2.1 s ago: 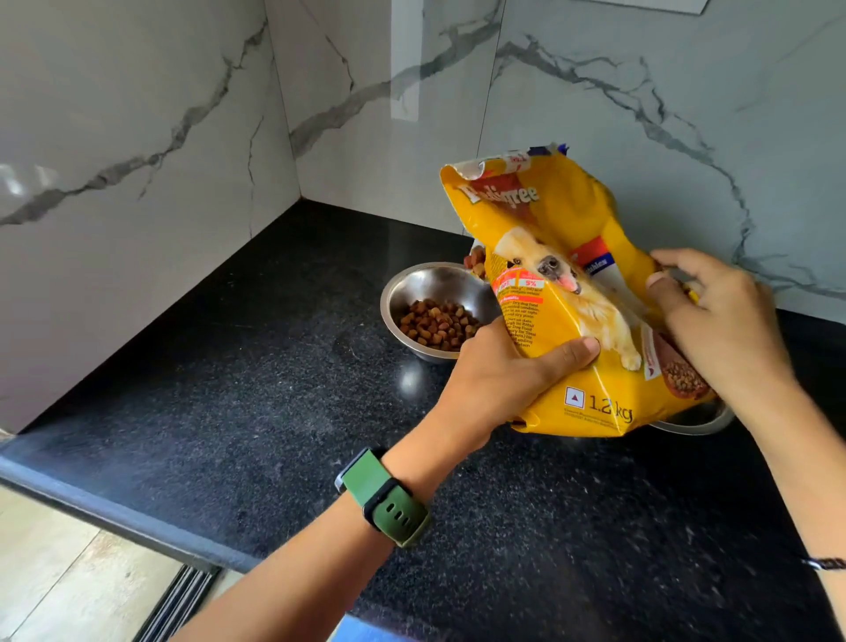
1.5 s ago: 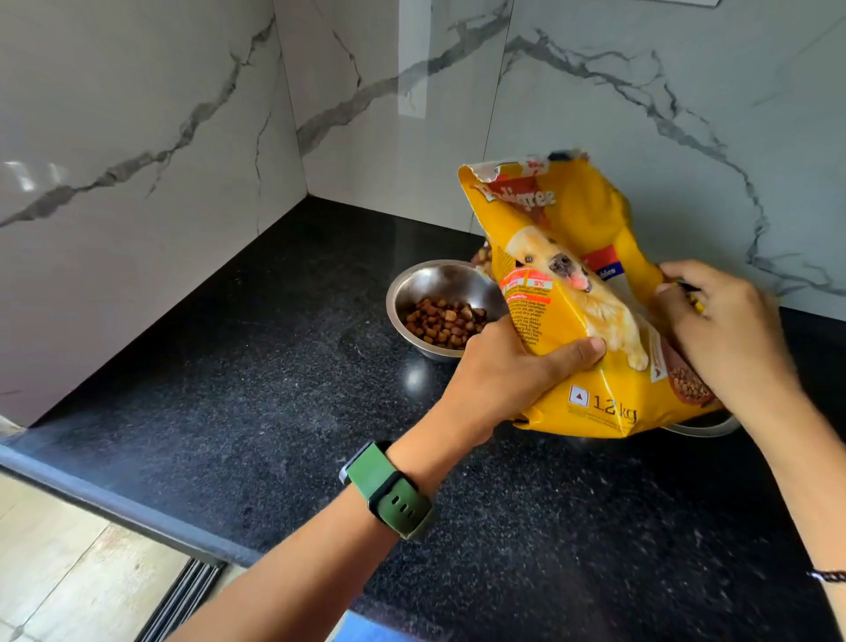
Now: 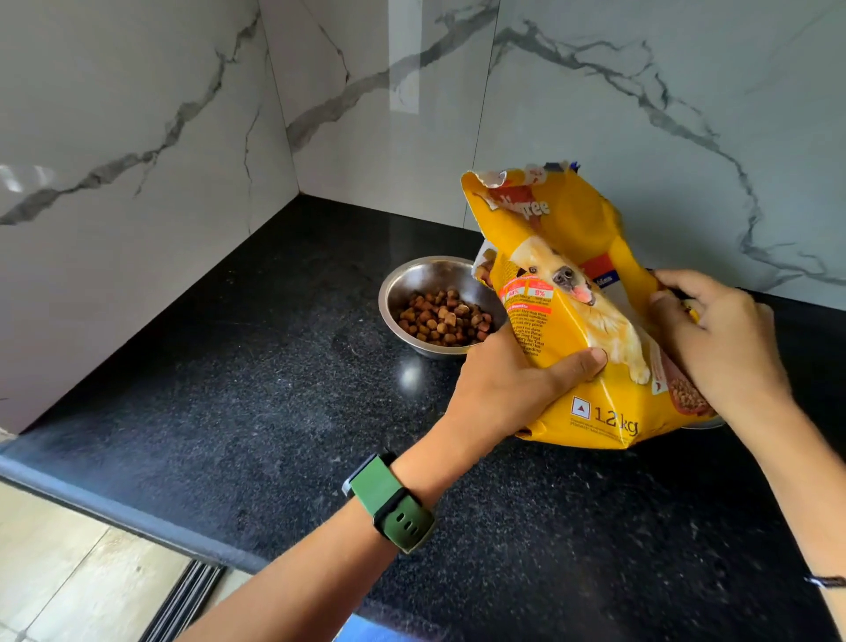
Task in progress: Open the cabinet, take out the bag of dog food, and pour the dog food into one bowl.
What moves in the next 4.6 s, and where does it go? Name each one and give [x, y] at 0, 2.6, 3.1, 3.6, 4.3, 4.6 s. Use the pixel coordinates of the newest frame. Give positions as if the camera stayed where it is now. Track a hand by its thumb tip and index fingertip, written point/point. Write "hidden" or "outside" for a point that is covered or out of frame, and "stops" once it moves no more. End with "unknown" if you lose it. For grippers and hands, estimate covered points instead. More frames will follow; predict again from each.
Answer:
yellow dog food bag: [579, 304] [497, 284] [528, 290] [566, 297] [512, 336] [506, 341]
left hand: [611, 351]/[567, 332] [462, 349]/[447, 304] [426, 270]/[451, 270] [449, 295]/[471, 290] [433, 379]/[450, 354] [445, 466]/[433, 321]

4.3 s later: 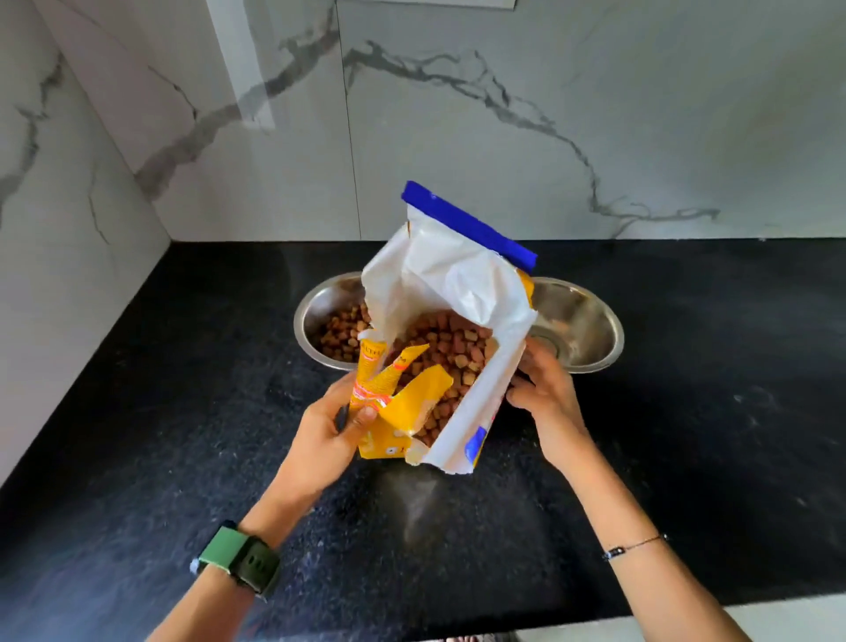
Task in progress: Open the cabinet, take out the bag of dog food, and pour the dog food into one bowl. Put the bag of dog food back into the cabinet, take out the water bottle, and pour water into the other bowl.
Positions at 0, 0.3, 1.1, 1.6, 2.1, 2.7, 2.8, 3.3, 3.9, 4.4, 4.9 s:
yellow dog food bag: [443, 344] [443, 350] [463, 389] [448, 399] [431, 398] outside outside hidden outside outside outside
left hand: [385, 405]/[392, 376] [419, 480]/[369, 352] [423, 349]/[395, 384] [417, 380]/[393, 353] [384, 373]/[380, 389] unknown
right hand: [502, 401]/[500, 338] [464, 388]/[487, 295] [492, 334]/[507, 312] [492, 380]/[460, 339] [472, 381]/[450, 328] unknown

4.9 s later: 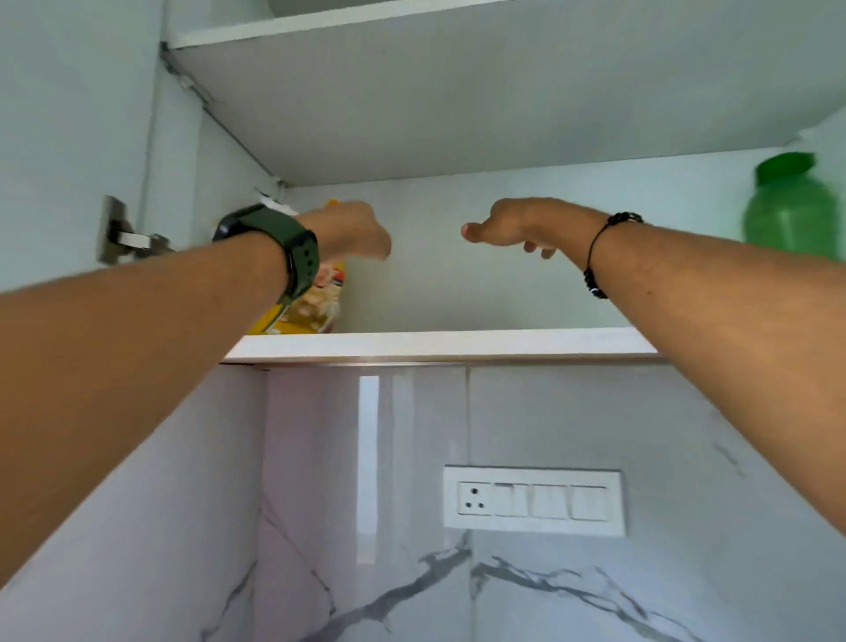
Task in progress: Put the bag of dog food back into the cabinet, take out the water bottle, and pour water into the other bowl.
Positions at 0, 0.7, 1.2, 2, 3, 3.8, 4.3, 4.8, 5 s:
green plastic water bottle: [791, 222] [791, 222] [805, 259] outside outside hidden hidden hidden hidden
green bottle cap: [784, 167] [784, 167] [786, 168] outside outside hidden hidden hidden hidden
left hand: [384, 249]/[366, 235] [841, 219]/[796, 243] [801, 215]/[767, 243] outside/[842, 176] outside unknown
right hand: [464, 226]/[494, 216] outside [785, 259]/[826, 241] outside unknown

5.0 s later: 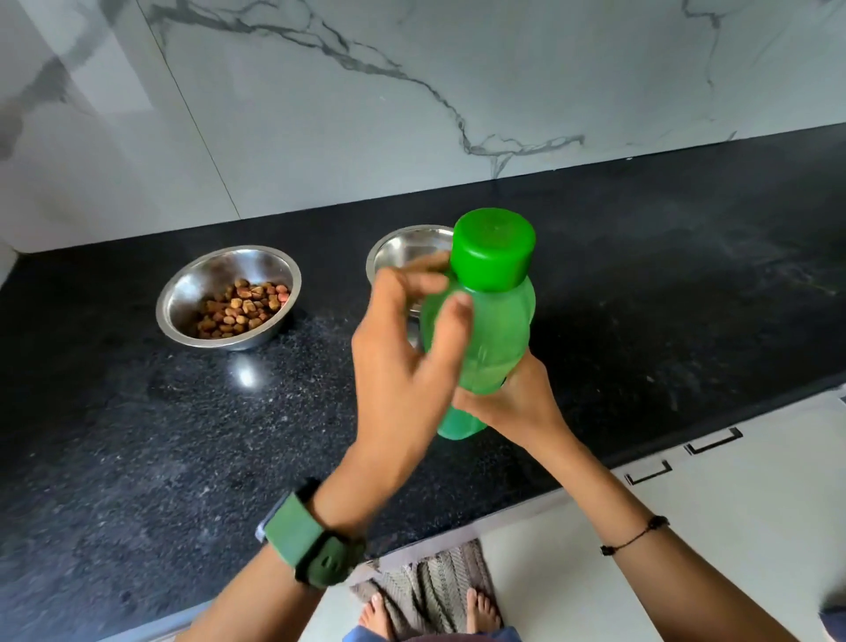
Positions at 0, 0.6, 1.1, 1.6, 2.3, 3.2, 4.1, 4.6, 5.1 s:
green bottle cap: [493, 248] [492, 247] [492, 250] [491, 245] [491, 244] [491, 242] [383, 170] [365, 385] [353, 391]
left hand: [468, 294]/[454, 287] [411, 225]/[463, 234] [530, 161]/[562, 235] [438, 153]/[477, 184] [401, 185]/[460, 215] [452, 192]/[476, 202] [418, 120]/[362, 126] [387, 376]/[349, 346] [401, 352]/[369, 338]
right hand: [439, 384]/[467, 324] [440, 389]/[470, 332] [439, 388]/[473, 331] [439, 389]/[473, 325] [438, 388]/[467, 328] [439, 391]/[470, 324] [436, 390]/[472, 330] [438, 390]/[468, 342] [434, 384]/[469, 323]

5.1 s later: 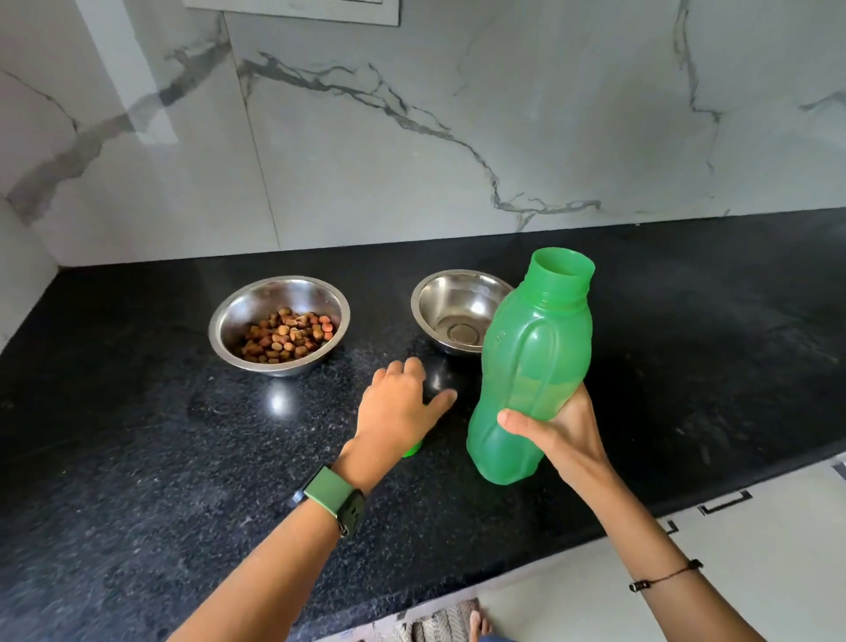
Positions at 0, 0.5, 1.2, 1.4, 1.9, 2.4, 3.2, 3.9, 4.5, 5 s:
green plastic water bottle: [533, 367] [574, 354] [588, 333] [588, 332] [585, 340] [587, 340] [588, 344] stops
left hand: [452, 388]/[417, 372] [450, 339]/[411, 348] [448, 340]/[427, 324] [445, 339]/[424, 324] stops
right hand: [498, 420]/[522, 363] [570, 392]/[570, 319] [581, 358]/[569, 297] [579, 354]/[571, 295] [568, 364]/[566, 306] [570, 362]/[567, 307] stops

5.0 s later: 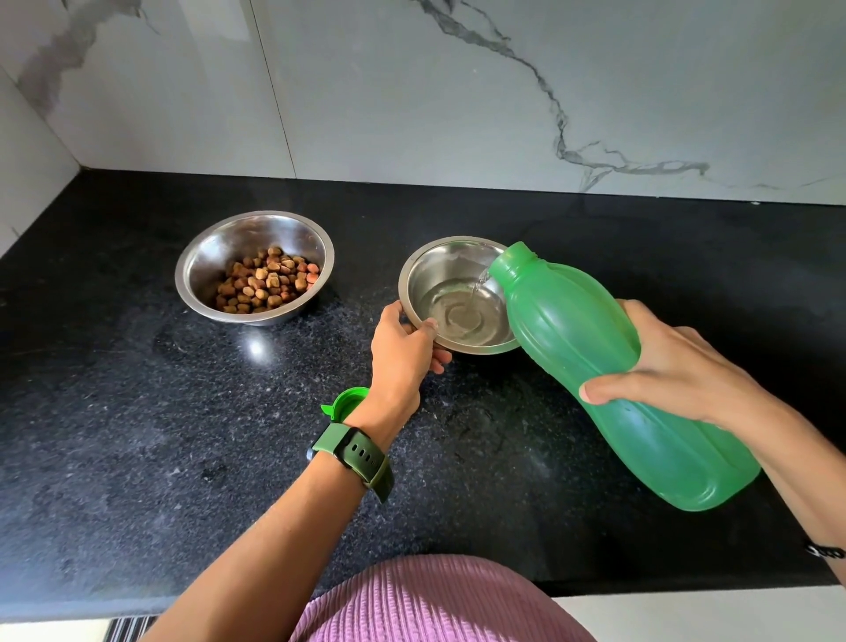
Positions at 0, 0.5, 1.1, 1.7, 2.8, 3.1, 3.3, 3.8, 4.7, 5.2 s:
green plastic water bottle: [611, 373] [612, 374] [617, 375] [618, 374] [627, 377] [627, 378] [628, 379] [627, 378] [555, 338] [559, 345]
green bottle cap: [349, 402] [349, 402] [349, 402] [349, 402] [349, 402] [349, 402] [349, 402] [349, 402] [391, 369] [417, 349]
left hand: [426, 319]/[412, 301] [426, 319]/[414, 301] [427, 319]/[411, 300] [426, 319]/[413, 302] [426, 320]/[411, 300] [426, 318]/[410, 300] [426, 318]/[408, 299] [426, 320]/[415, 305] [408, 425]/[384, 373] [431, 360]/[410, 331]
right hand: [577, 396]/[596, 313] [578, 397]/[596, 311] [582, 399]/[596, 314] [583, 397]/[598, 313] [592, 403]/[601, 315] [596, 405]/[600, 315] [598, 406]/[600, 315] [597, 404]/[599, 315] [507, 410]/[563, 321] [496, 403]/[574, 326]

